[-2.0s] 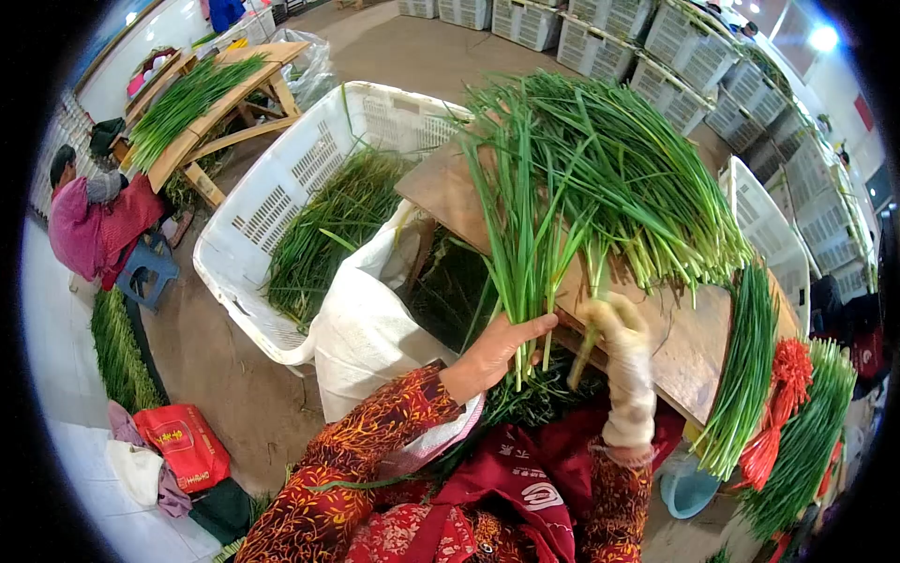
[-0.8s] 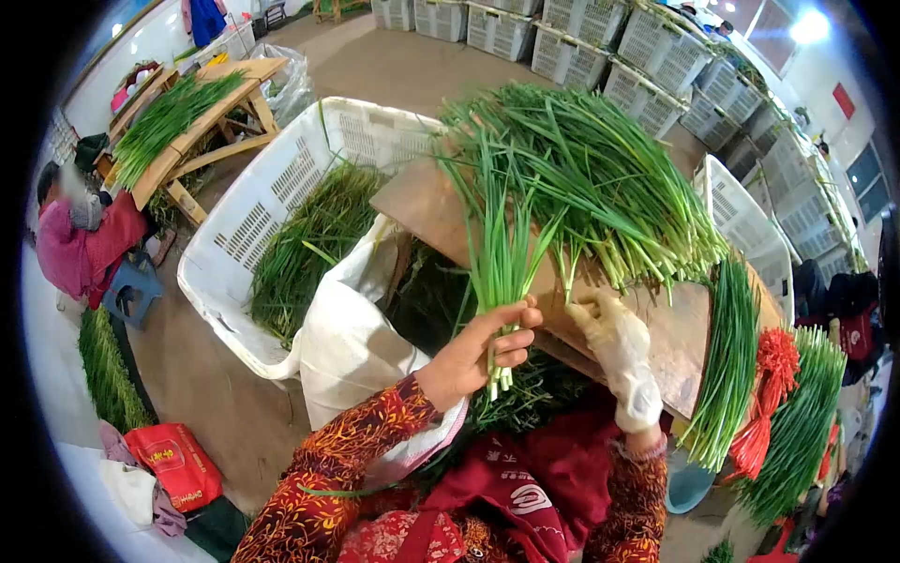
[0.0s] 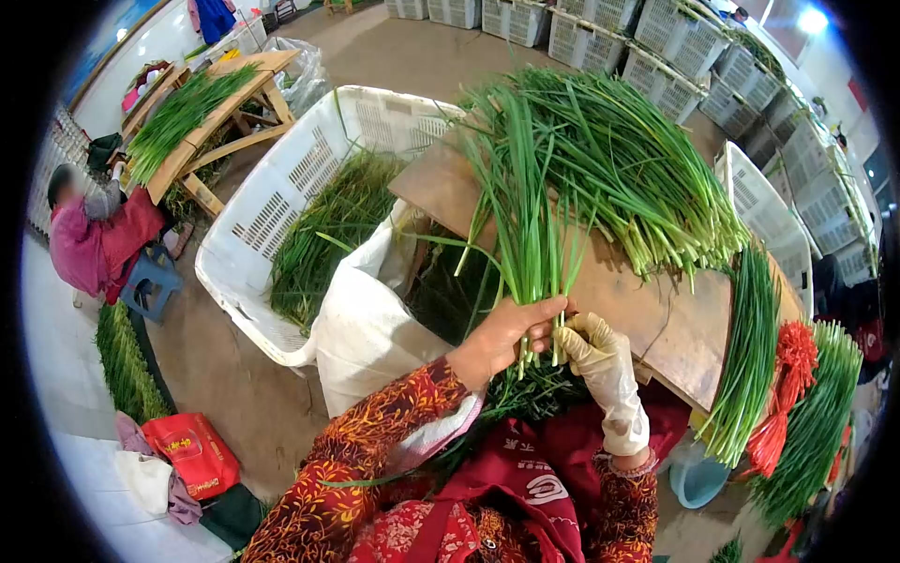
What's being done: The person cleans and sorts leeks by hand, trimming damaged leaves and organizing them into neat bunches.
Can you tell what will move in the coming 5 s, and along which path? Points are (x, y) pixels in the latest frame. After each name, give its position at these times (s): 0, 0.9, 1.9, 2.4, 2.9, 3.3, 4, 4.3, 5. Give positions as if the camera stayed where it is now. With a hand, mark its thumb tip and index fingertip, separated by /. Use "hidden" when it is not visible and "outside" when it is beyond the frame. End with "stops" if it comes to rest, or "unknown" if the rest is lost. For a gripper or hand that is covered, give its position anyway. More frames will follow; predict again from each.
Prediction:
thick bunch of green leeks: (529, 246) (508, 227) (518, 244) (511, 231) (427, 202) (442, 223) (466, 242) (485, 244) (474, 236)
left hand: (560, 302)/(570, 310) (533, 276)/(546, 280) (561, 305)/(557, 304) (548, 291)/(556, 286) (473, 215)/(490, 202) (509, 270)/(512, 261) (526, 295)/(526, 284) (542, 297)/(542, 290) (540, 295)/(535, 282)
right hand: (562, 330)/(561, 337) (638, 284)/(642, 270) (590, 288)/(585, 284) (565, 349)/(574, 339) (604, 277)/(607, 267) (608, 240)/(612, 243) (611, 310)/(591, 319) (568, 356)/(556, 363) (558, 308)/(558, 306)

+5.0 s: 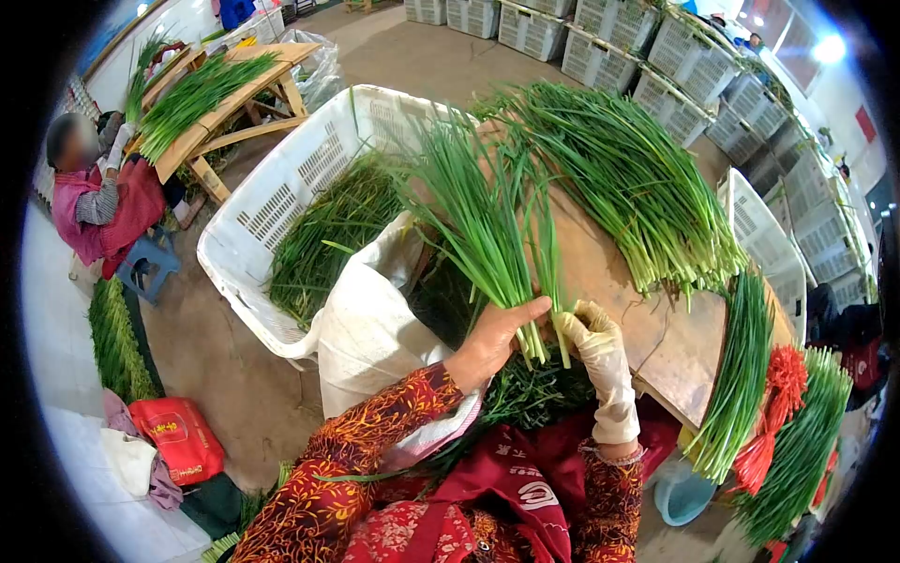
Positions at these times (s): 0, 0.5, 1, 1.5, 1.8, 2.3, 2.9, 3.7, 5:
thick bunch of green leeks: (485, 242) (463, 217) (511, 266) (522, 264) (471, 213) (497, 236) (516, 247) (441, 191) (506, 253)
left hand: (545, 304)/(540, 291) (521, 254)/(524, 254) (559, 332)/(557, 321) (557, 337)/(560, 326) (541, 267)/(544, 243) (552, 300)/(555, 294) (561, 316)/(566, 309) (484, 197)/(493, 180) (551, 319)/(557, 311)
right hand: (562, 317)/(561, 315) (550, 446)/(544, 445) (566, 361)/(576, 363) (548, 375)/(567, 369) (623, 298)/(633, 292) (608, 303)/(595, 318) (598, 307)/(599, 309) (554, 457)/(560, 442) (574, 320)/(575, 320)

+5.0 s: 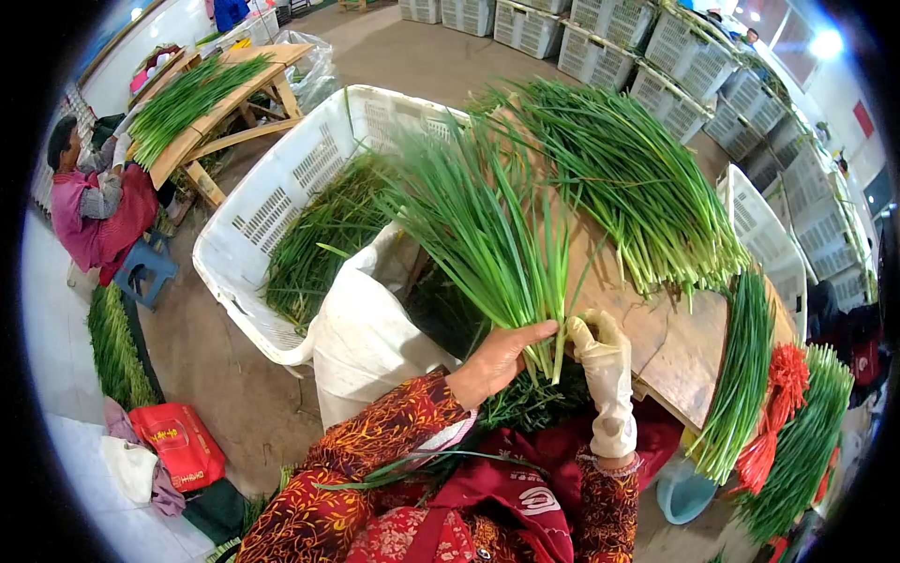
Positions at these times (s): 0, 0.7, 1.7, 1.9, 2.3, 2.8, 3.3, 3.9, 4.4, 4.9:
thick bunch of green leeks: (503, 256) (490, 249) (513, 239) (497, 225) (447, 205) (487, 254) (486, 252) (475, 220) (450, 215) (518, 253)
left hand: (550, 324)/(556, 314) (548, 328)/(553, 317) (553, 296)/(567, 284) (525, 278)/(546, 264) (476, 218)/(496, 189) (545, 310)/(555, 307) (548, 301)/(569, 299) (519, 252)/(529, 252) (510, 252)/(517, 247) (566, 322)/(566, 312)
right hand: (574, 324)/(574, 323) (566, 315)/(574, 302) (563, 335)/(566, 302) (549, 387)/(537, 385) (638, 301)/(640, 290) (562, 310)/(564, 310) (609, 339)/(610, 343) (607, 280)/(613, 287) (633, 273)/(647, 270) (562, 368)/(575, 366)

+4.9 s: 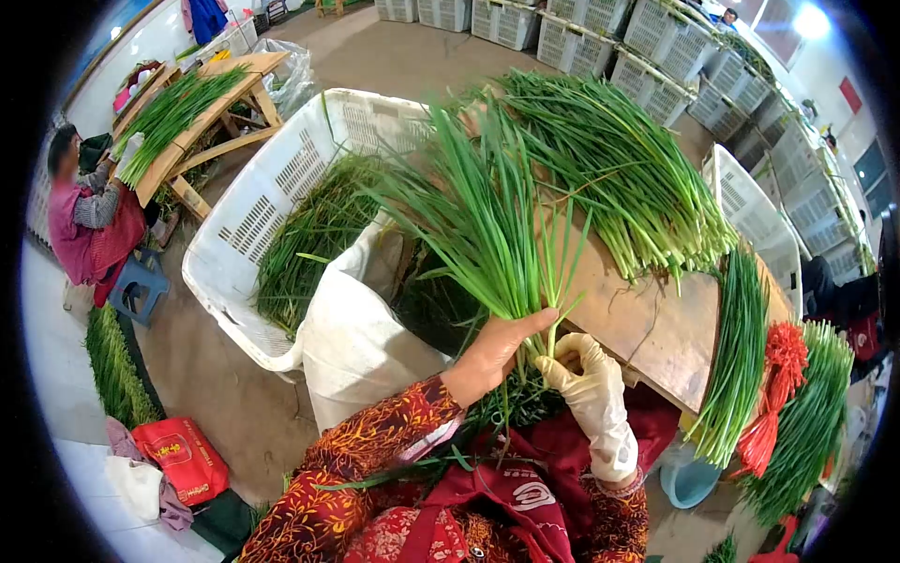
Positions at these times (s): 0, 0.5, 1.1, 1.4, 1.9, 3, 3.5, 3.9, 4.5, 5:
thick bunch of green leeks: (495, 246) (491, 243) (397, 170) (477, 231) (497, 250) (530, 270) (525, 279) (593, 347) (769, 365) (742, 363)
left hand: (548, 313)/(548, 303) (541, 313)/(550, 314) (429, 202)/(457, 167) (537, 291)/(546, 285) (553, 309)/(563, 305) (624, 352)/(631, 329) (627, 382)/(636, 361) (649, 481)/(676, 422) (806, 348)/(802, 357) (748, 330)/(734, 315)
right hand: (546, 360)/(560, 357) (542, 380)/(546, 377) (653, 252)/(662, 250) (616, 282)/(628, 279) (568, 337)/(570, 336) (676, 340)/(655, 302) (595, 411)/(627, 357) (612, 461)/(640, 429) (733, 455)/(740, 437) (722, 446)/(723, 452)

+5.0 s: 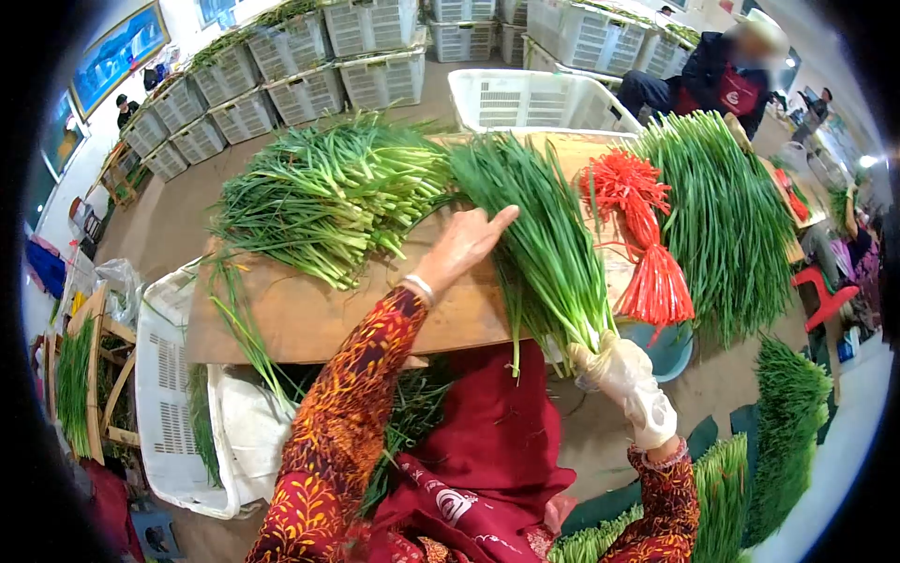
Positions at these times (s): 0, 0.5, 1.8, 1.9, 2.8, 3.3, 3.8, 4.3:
thin bunch of green leeks: (249, 335) (249, 335) (249, 335) (249, 335) (246, 343) (276, 346) (282, 336) (182, 364)
left hand: (507, 220)/(492, 217) (472, 260)/(454, 247) (489, 232)/(478, 224) (482, 254)/(471, 234) (272, 430)/(265, 406) (245, 384)/(245, 363) (263, 382)/(270, 357) (177, 380)/(170, 368)
right hand: (573, 348)/(600, 344) (627, 345)/(631, 352) (638, 306)/(635, 292) (635, 326)/(626, 310) (316, 281)/(328, 258) (304, 305)/(317, 283) (298, 405)/(312, 421) (316, 429)/(319, 416)

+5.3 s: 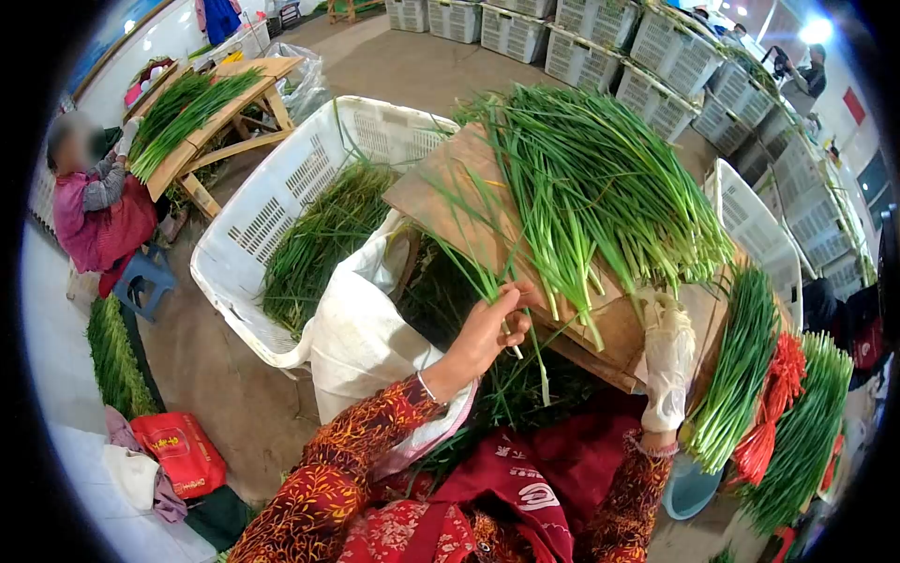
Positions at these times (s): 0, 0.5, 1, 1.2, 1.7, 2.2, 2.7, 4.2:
thin bunch of green leeks: (481, 279) (472, 279) (475, 275) (486, 268) (503, 273) (479, 272) (447, 256) (380, 231)
left hand: (514, 291)/(528, 289) (514, 297)/(525, 295) (513, 301)/(525, 299) (498, 286)/(517, 288) (509, 301)/(529, 297) (512, 305)/(525, 304) (474, 275)/(491, 285) (452, 238)/(456, 236)
right hand: (654, 307)/(663, 300) (558, 309)/(567, 308) (593, 333)/(598, 332) (582, 338)/(585, 334) (518, 328)/(522, 327) (536, 323)/(544, 316) (512, 381)/(518, 371) (462, 341)/(476, 316)

